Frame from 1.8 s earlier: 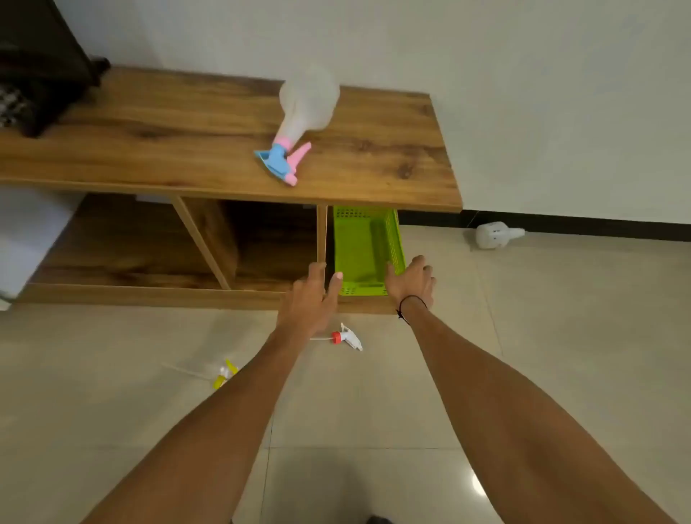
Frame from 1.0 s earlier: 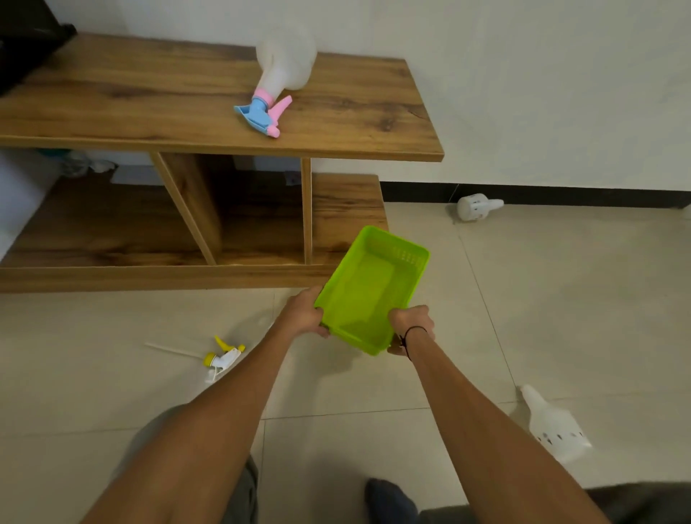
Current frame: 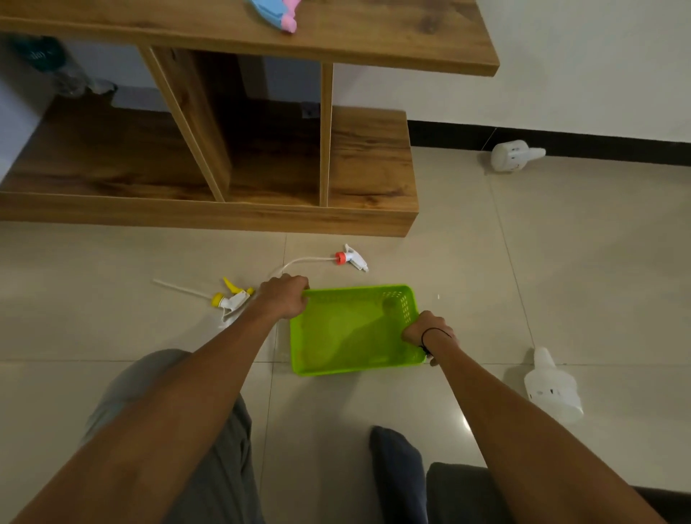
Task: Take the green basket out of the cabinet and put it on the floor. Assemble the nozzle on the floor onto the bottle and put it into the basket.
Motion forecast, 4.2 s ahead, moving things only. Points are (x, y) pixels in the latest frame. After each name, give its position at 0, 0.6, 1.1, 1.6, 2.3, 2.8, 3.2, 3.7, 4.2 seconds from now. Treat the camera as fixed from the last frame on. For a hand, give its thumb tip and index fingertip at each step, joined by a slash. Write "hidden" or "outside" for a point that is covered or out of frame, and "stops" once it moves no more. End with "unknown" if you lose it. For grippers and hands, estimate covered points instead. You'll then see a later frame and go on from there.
white spray nozzle with red collar: (351, 257) (351, 257) (352, 256) (420, 224) (508, 241) (507, 243) (448, 182) (389, 197) (342, 195)
translucent white bottle: (553, 390) (553, 390) (553, 390) (553, 390) (553, 390) (522, 356) (473, 328) (430, 300) (391, 295)
left hand: (307, 297)/(306, 285) (313, 264)/(310, 248) (303, 261)/(303, 260) (376, 265)/(378, 260) (468, 290)/(468, 285) (467, 286)/(465, 283) (439, 260)/(436, 255) (411, 265)/(407, 259) (394, 272)/(392, 264)
right hand: (413, 337)/(417, 334) (370, 266)/(376, 256) (355, 253)/(353, 236) (416, 261)/(417, 249) (535, 365)/(584, 337) (497, 379)/(523, 347) (449, 355)/(473, 313) (409, 329)/(436, 283) (371, 314)/(399, 276)

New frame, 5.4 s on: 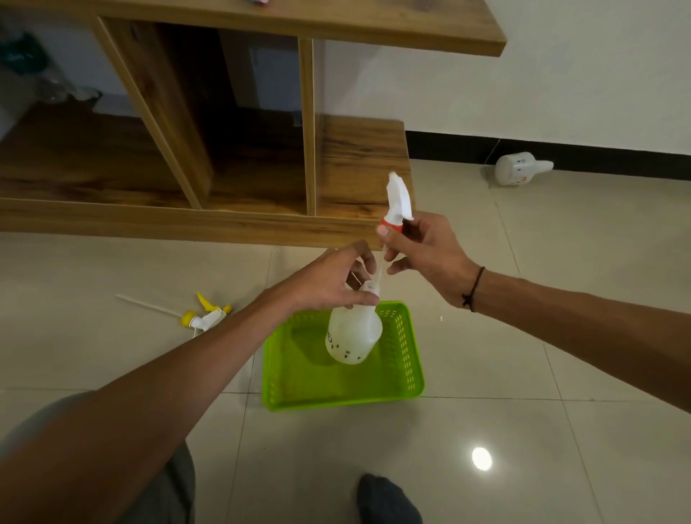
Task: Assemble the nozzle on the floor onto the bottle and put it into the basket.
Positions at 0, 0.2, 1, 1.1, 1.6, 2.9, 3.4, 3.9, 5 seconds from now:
white spray nozzle with red collar: (397, 205) (388, 237) (399, 231) (406, 219) (404, 226) (425, 227) (411, 228) (412, 219) (416, 225)
translucent white bottle: (354, 330) (354, 324) (351, 300) (361, 278) (356, 282) (349, 262) (339, 273) (342, 260) (340, 259)
left hand: (379, 302)/(370, 273) (380, 295)/(362, 250) (392, 298)/(374, 232) (381, 312)/(370, 243) (354, 319)/(358, 260) (345, 289)/(345, 248) (334, 290)/(342, 265) (328, 234)/(344, 246) (323, 242)/(338, 254)
right hand: (380, 230)/(382, 234) (371, 264)/(373, 260) (374, 253)/(381, 256) (382, 241)/(388, 244) (389, 260)/(384, 251) (401, 251)/(398, 247) (388, 256)/(382, 247) (384, 243)/(386, 239) (388, 245)/(386, 243)

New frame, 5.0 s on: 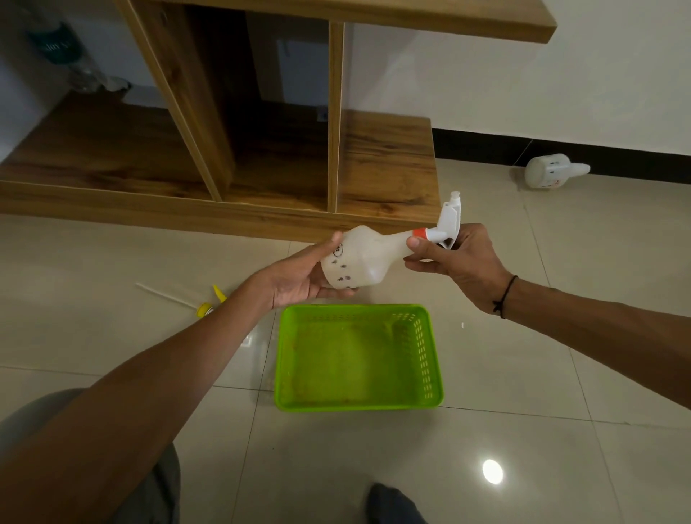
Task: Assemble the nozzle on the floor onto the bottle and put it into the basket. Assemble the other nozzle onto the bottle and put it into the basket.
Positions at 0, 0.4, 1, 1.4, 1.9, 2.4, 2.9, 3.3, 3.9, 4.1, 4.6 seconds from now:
white spray nozzle with red collar: (444, 225) (442, 226) (438, 239) (441, 247) (405, 310) (411, 313) stops
translucent white bottle: (360, 257) (355, 261) (360, 270) (388, 300) (397, 336) stops
yellow and white spray nozzle: (209, 306) (209, 306) (209, 306) (209, 306) (209, 306) (209, 306) (209, 306) (209, 306) (209, 306) (210, 314) (226, 288)
left hand: (343, 239)/(358, 252) (335, 229)/(363, 265) (357, 307)/(342, 259) (386, 339)/(377, 279) (385, 349)/(383, 299) (370, 330)/(385, 289) (352, 303)/(363, 279) (300, 290)/(313, 275) (189, 323)/(208, 283) (180, 335)/(197, 301) (223, 297)/(211, 302)
right hand: (413, 244)/(410, 242) (412, 246)/(407, 244) (405, 257)/(406, 260) (417, 271)/(425, 272) (400, 327)/(418, 320) (417, 342)/(409, 303) (443, 294)/(423, 275) (381, 258)/(381, 265) (255, 285)/(253, 283) (230, 312)/(226, 296) (231, 309)/(237, 288)

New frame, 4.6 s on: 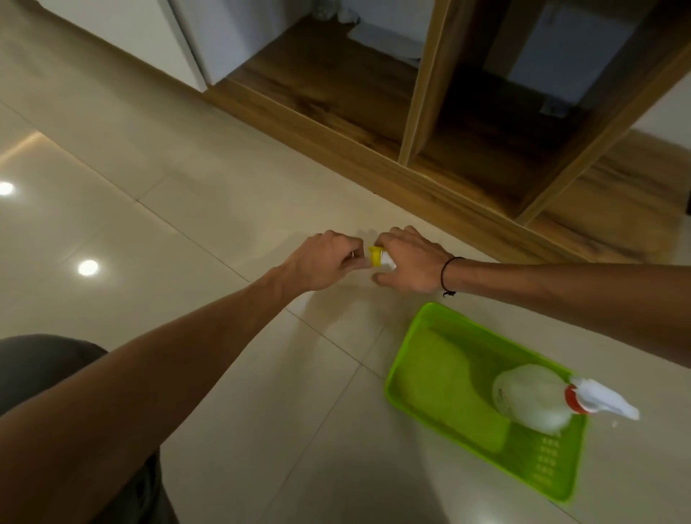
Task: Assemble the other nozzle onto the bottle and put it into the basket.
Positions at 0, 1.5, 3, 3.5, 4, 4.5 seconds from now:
yellow and white spray nozzle: (381, 257) outside outside outside outside outside
left hand: (369, 262)/(354, 260) outside outside outside outside outside
right hand: (372, 277)/(383, 258) outside outside outside (681, 340)/outside (680, 399)/outside

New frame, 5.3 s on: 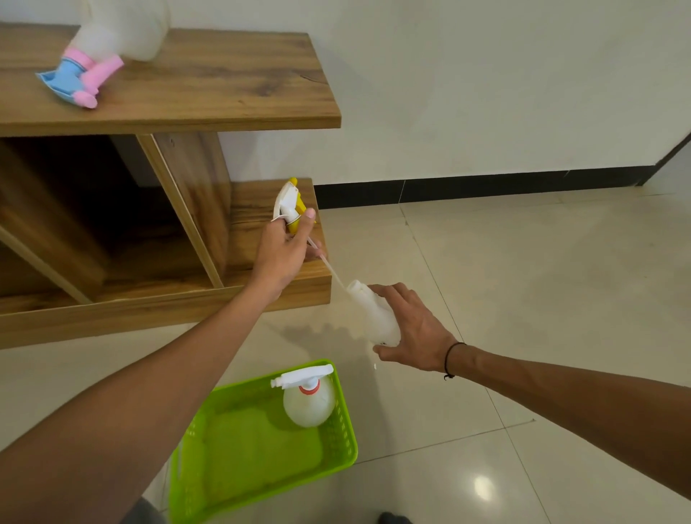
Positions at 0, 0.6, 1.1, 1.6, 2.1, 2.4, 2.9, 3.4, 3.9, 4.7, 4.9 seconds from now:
yellow and white spray nozzle: (289, 204) (296, 220) (288, 241) (242, 259) (225, 257) (213, 270) (204, 275) (199, 272) (187, 271) (190, 265) (194, 269)
translucent white bottle: (376, 316) (361, 307) (340, 298) (309, 300) (315, 302) (298, 288) (286, 291) (284, 297) (265, 313) (226, 345) (222, 344)
left hand: (311, 209)/(313, 228) (310, 227)/(322, 239) (301, 247)/(317, 258) (257, 259)/(290, 266) (247, 260)/(275, 268) (236, 265)/(259, 271) (226, 270)/(248, 274) (221, 270)/(244, 276) (211, 269)/(232, 279) (214, 273)/(232, 289) (231, 345)/(229, 305)
right hand: (374, 349)/(370, 290) (357, 341)/(360, 285) (333, 331)/(337, 272) (313, 330)/(310, 270) (319, 263)/(302, 284) (326, 241)/(319, 254) (290, 279)/(308, 261) (283, 309)/(301, 272) (259, 344)/(279, 292) (224, 370)/(218, 320) (215, 380)/(213, 317)

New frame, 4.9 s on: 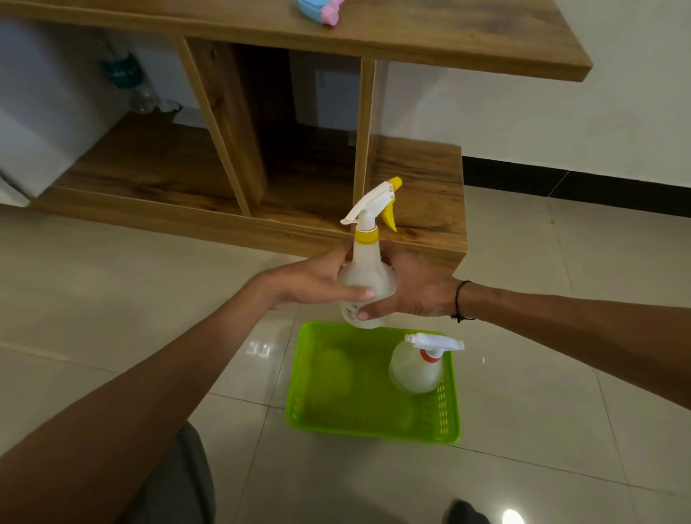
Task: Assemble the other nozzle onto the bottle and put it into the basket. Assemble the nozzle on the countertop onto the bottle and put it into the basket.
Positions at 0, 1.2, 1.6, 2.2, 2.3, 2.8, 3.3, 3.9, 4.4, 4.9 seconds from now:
yellow and white spray nozzle: (373, 205) (361, 315) (365, 323) (373, 334) stops
translucent white bottle: (366, 285) (360, 366) stops
spray bottle with blue and pink nozzle: (322, 10) (322, 10) (322, 10) (322, 10) (322, 10) (322, 10) (322, 10) (322, 10) outside (371, 84)
left hand: (377, 289)/(376, 251) (362, 352)/(363, 318) (365, 356)/(360, 324) (349, 304)/(360, 303) (349, 289)/(360, 287) (363, 222)/(360, 219) (366, 108)/(358, 98) (365, 37)/outside (310, 17)/(320, 10) outside
right hand: (355, 316)/(358, 258) (363, 342)/(363, 331) (371, 347)/(373, 338) (391, 294)/(387, 303) (394, 280)/(390, 289) (374, 219)/(380, 224) (392, 122)/(398, 131) (399, 19)/(401, 21) (381, 43)/outside (362, 142)/(390, 35)

